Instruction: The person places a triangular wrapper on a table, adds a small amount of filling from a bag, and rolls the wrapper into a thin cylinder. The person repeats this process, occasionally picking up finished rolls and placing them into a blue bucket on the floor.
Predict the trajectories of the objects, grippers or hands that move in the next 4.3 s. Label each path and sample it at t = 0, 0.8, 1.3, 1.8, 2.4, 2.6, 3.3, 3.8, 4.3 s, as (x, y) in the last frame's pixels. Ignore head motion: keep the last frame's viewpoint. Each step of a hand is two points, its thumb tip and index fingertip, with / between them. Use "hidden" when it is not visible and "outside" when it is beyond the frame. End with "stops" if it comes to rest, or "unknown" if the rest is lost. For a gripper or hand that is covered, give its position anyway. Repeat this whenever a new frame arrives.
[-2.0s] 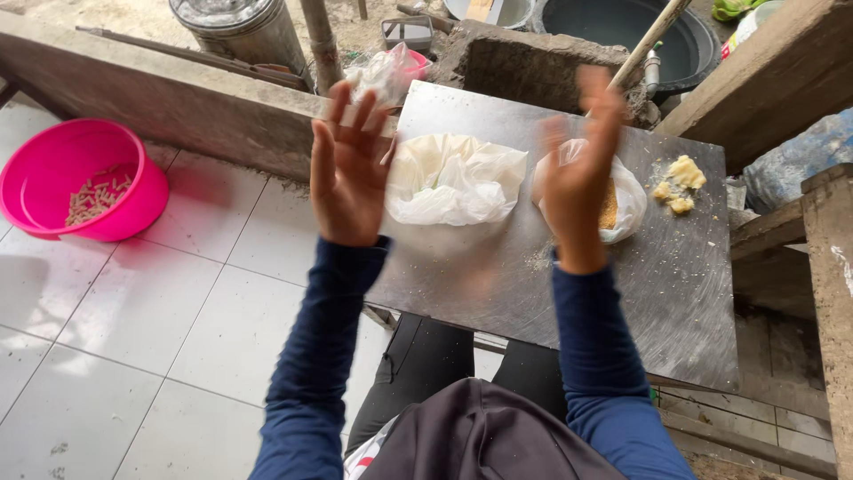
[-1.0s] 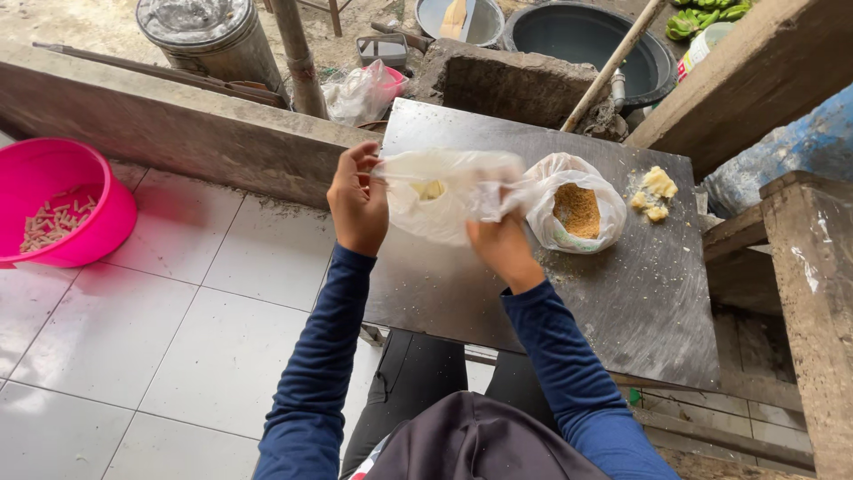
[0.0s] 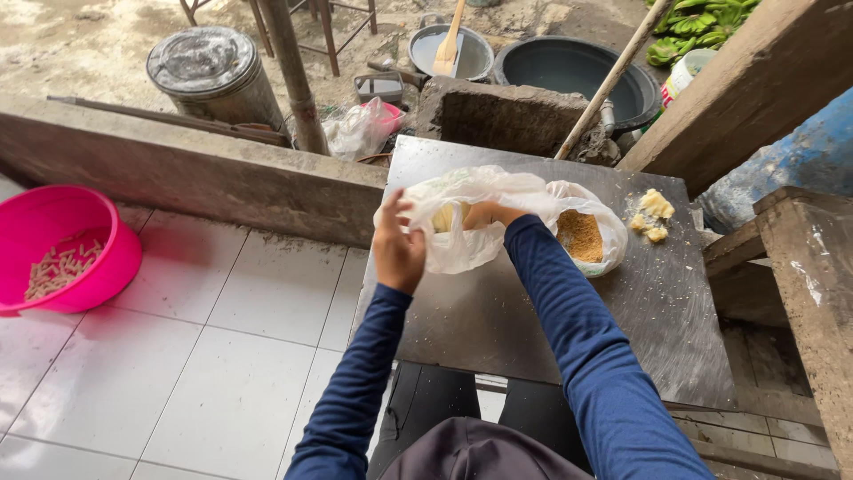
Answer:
large white plastic bag of wrappers: (460, 216) (470, 214) (481, 238) (478, 191) (467, 202) (462, 221) (452, 218) (451, 186) (451, 185)
thick stack of triangular wrappers: hidden hidden (527, 264) (473, 337) (464, 315) stops
left hand: (415, 226)/(400, 186) (396, 236)/(413, 190) (430, 289)/(433, 234) (477, 147)/(466, 137) (461, 215)/(466, 187) (450, 214)/(428, 172) (454, 233)/(449, 198) (453, 183)/(451, 159) (450, 179)/(447, 159)
right hand: (470, 222)/(467, 214) (475, 221)/(470, 205) (527, 282)/(529, 253) (468, 350)/(453, 316) (477, 211)/(506, 152) (474, 208)/(465, 208) (458, 227)/(458, 195) (456, 177)/(463, 160) (455, 172)/(458, 158)

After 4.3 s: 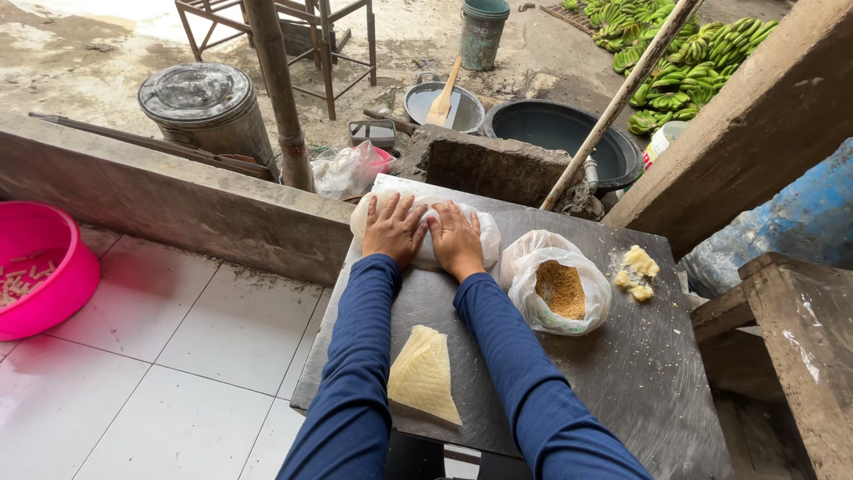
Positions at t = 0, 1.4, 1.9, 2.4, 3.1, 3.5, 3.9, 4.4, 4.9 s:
right hand: (431, 217)/(435, 204) (447, 208)/(451, 203) (443, 214)/(434, 194) (445, 214)/(437, 194) (438, 213)/(441, 195) (435, 215)/(434, 203) stops

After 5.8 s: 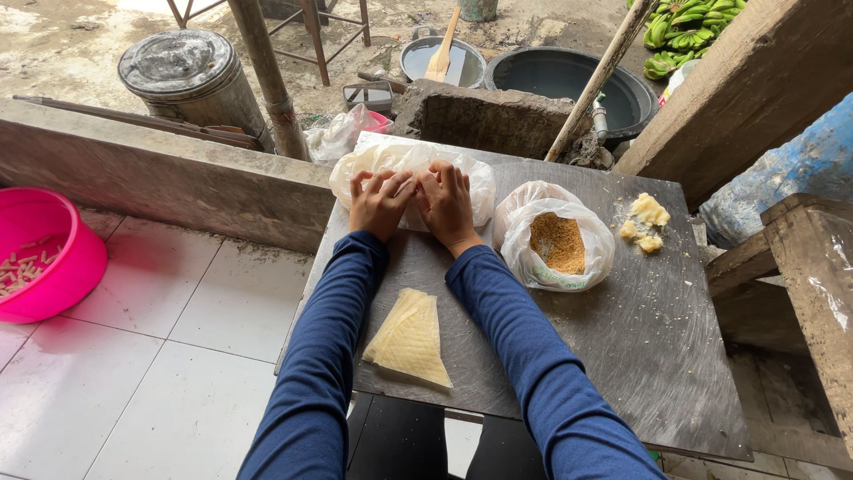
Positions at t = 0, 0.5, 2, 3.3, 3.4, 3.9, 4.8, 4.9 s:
thin stack of triangular wrappers: hidden hidden (478, 335) (456, 320) (457, 327) (460, 316) stops
single thin pastry wrapper: hidden hidden hidden hidden (474, 325) (554, 314) (534, 331) (535, 331)
left hand: (406, 192)/(413, 181) (389, 179)/(382, 175) (462, 330)/(461, 305) (430, 345)/(421, 314) (433, 348)/(422, 315) (480, 344)/(478, 313) (522, 367)/(532, 333) (522, 368)/(533, 335)
right hand: (418, 190)/(420, 178) (429, 181)/(431, 173) (619, 464)/(615, 448) (460, 333)/(459, 334) (485, 322)/(480, 322) (545, 341)/(547, 332) (645, 231)/(636, 218) (636, 231)/(631, 227)

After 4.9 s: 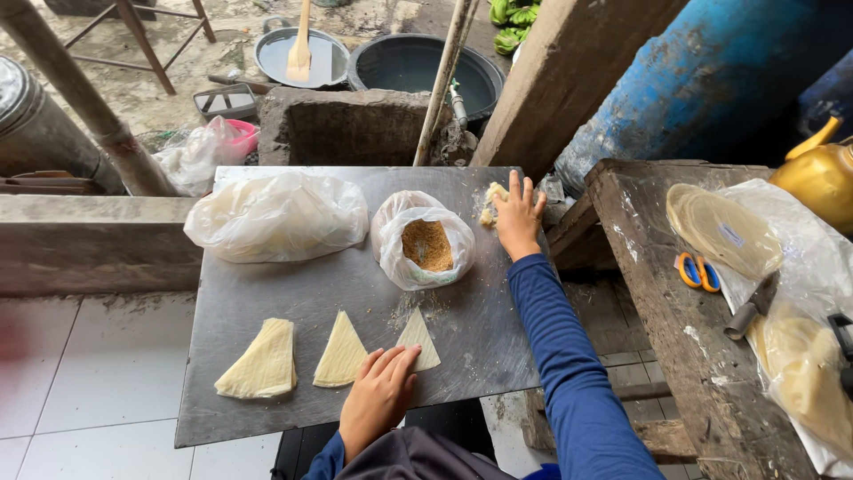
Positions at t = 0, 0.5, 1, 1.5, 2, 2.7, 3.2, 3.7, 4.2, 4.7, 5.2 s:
left hand: (412, 377)/(415, 346) (418, 377)/(421, 348) (417, 377)/(420, 348) (415, 376)/(420, 348) (418, 379)/(424, 350) (411, 388)/(420, 356) (411, 385)/(419, 353) (413, 377)/(419, 347) (398, 371)/(390, 338) (398, 364)/(390, 333) (401, 362)/(381, 327)
right hand: (497, 204)/(494, 199) (531, 226)/(515, 205) (510, 215)/(500, 200) (531, 231)/(513, 209) (451, 322)/(424, 317) (443, 329)/(416, 319) (451, 294)/(433, 286) (409, 233)/(423, 193) (435, 276)/(443, 235) (416, 349)/(398, 320) (440, 348)/(443, 312)

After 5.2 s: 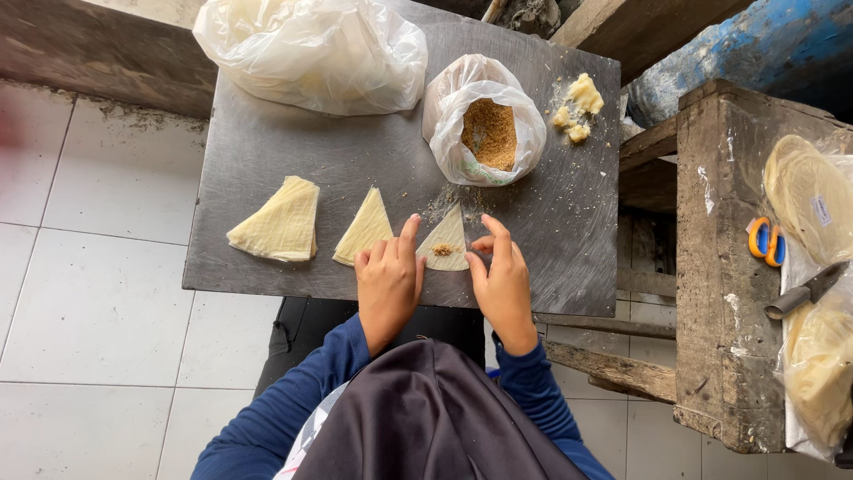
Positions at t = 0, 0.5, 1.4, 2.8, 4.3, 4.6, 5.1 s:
left hand: (423, 259)/(413, 217) (436, 259)/(431, 218) (437, 274)/(451, 241) (440, 242)/(439, 210) (432, 255)/(440, 231) (438, 254)/(440, 231) (413, 207)/(406, 162)
right hand: (467, 255)/(484, 218) (464, 266)/(482, 230) (450, 259)/(475, 233) (448, 243)/(480, 200) (447, 253)/(471, 216) (450, 251)/(476, 213) (469, 214)/(508, 187)

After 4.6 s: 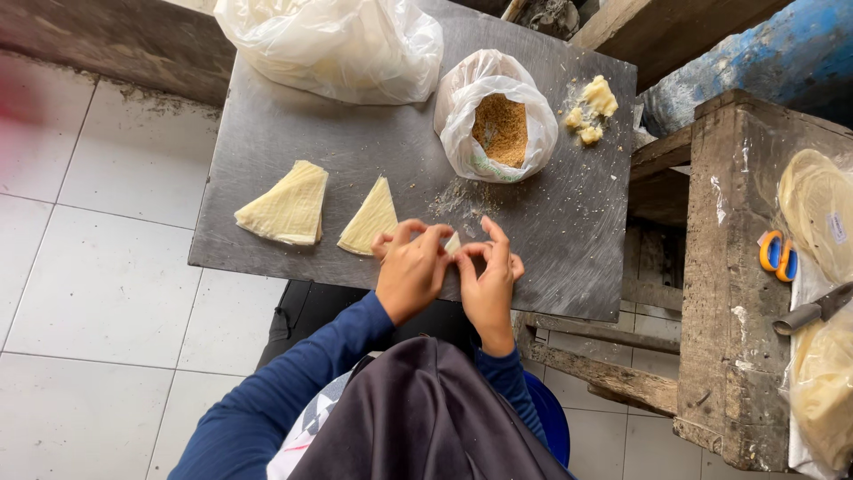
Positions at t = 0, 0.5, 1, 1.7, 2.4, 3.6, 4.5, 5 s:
thin stack of triangular wrappers: (371, 220) (371, 220) (371, 220) (371, 220) (371, 220) (351, 235) (370, 224) (370, 224)
single thin pastry wrapper: (452, 247) (456, 244) (524, 213) (531, 209) (540, 205) stops
left hand: (445, 255)/(449, 232) (425, 206)/(423, 160) (453, 172)/(430, 115) (466, 135)/(441, 78) (441, 165)/(415, 105) (341, 251)/(321, 210) (372, 256)/(360, 216) (401, 265)/(404, 230)
right hand: (457, 252)/(486, 217) (479, 218)/(519, 194) (530, 217)/(549, 192) (533, 145)/(565, 128) (545, 193)/(592, 180) (360, 239)/(374, 200) (470, 245)/(481, 231) (433, 261)/(441, 240)

